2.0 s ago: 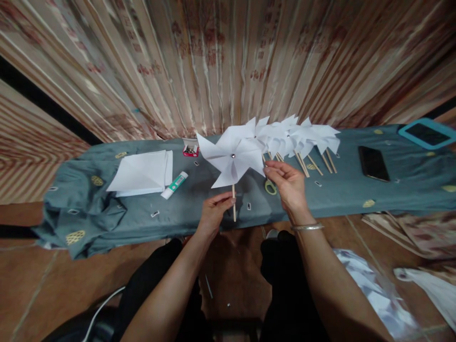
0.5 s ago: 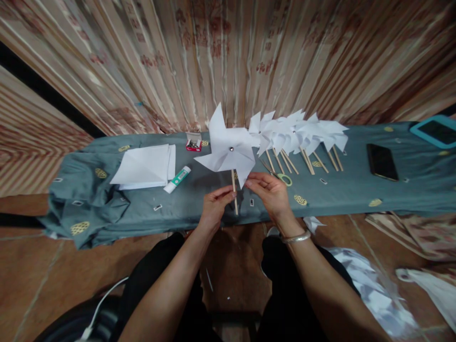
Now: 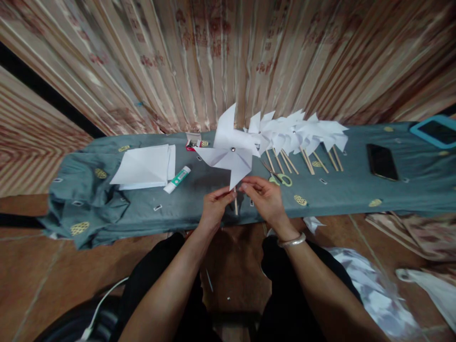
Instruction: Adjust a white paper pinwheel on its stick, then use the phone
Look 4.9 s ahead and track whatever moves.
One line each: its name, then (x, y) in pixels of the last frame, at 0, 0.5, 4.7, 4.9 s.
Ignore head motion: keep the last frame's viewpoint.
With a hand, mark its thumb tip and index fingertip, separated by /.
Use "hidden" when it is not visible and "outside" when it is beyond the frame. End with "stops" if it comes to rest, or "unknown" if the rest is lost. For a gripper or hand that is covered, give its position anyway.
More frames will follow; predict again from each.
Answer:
white paper pinwheel on a wooden stick: (233, 152) (232, 148) (245, 139) (245, 139)
black smartphone: (383, 161) (383, 161) (374, 215) (297, 257)
right hand: (239, 184)/(239, 182) (240, 187)/(236, 185) (378, 238)/(360, 233) (313, 284)/(301, 252)

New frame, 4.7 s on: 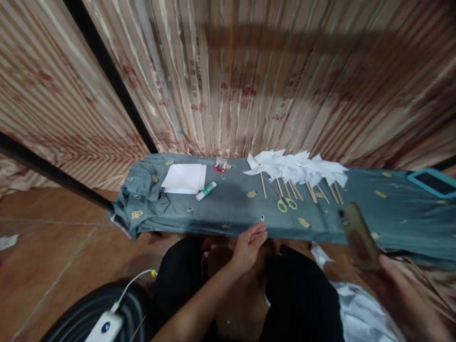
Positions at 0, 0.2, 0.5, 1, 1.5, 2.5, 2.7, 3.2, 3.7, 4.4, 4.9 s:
black smartphone: (360, 237) (296, 254) (227, 281) (227, 305) (237, 301) stops
right hand: (365, 256)/(354, 255) (308, 278)/(302, 263) (225, 322)/(245, 279) outside/(233, 323) outside/(236, 326) (234, 340)/(235, 320) (235, 340)/(236, 324) (245, 333)/(239, 311) (250, 324)/(243, 301) (235, 341)/(238, 309) (242, 332)/(237, 316)

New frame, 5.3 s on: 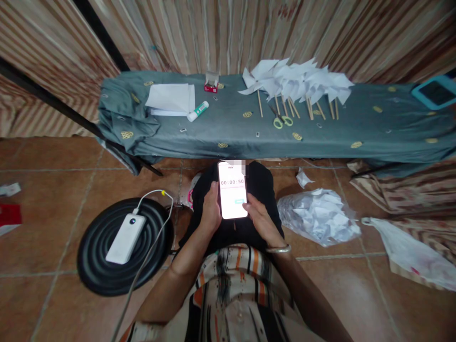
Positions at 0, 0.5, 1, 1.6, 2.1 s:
black smartphone: (233, 189) (233, 189) (233, 189) (236, 190) (240, 178)
left hand: (216, 181)/(227, 183) (216, 180)/(228, 185) (216, 180)/(228, 185) (217, 179)/(229, 186) (222, 168)/(236, 179)
right hand: (239, 202)/(232, 197) (240, 199)/(232, 196) (239, 198)/(232, 198) (248, 183)/(243, 176) unknown

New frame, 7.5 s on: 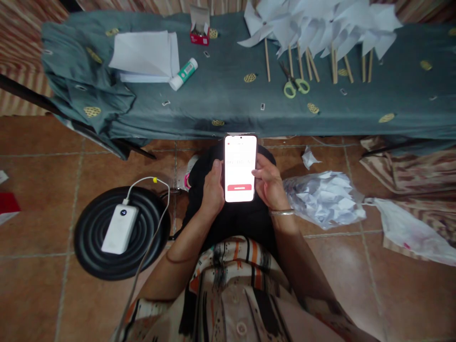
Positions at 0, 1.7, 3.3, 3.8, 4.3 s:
black smartphone: (239, 168) (240, 168) (229, 148) stops
right hand: (249, 168)/(244, 156) (248, 164)/(243, 156) (240, 170)/(234, 166) (243, 166)/(237, 155) (237, 162)/(232, 155)

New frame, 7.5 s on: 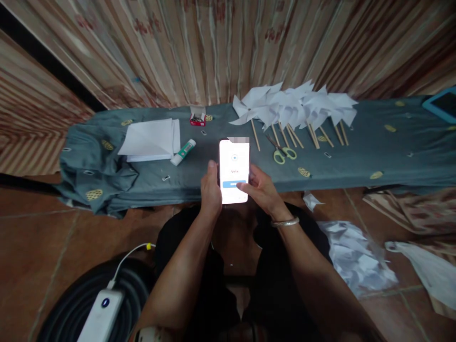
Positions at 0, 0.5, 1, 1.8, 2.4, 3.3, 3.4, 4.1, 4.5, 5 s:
right hand: (232, 184)/(237, 173) (232, 183)/(235, 174) (243, 171)/(242, 174) (245, 165)/(241, 166) (248, 163)/(247, 172) (245, 161)/(240, 167) (246, 161)/(242, 168) (240, 179)/(238, 174) (242, 177)/(241, 175) (247, 168)/(247, 174)

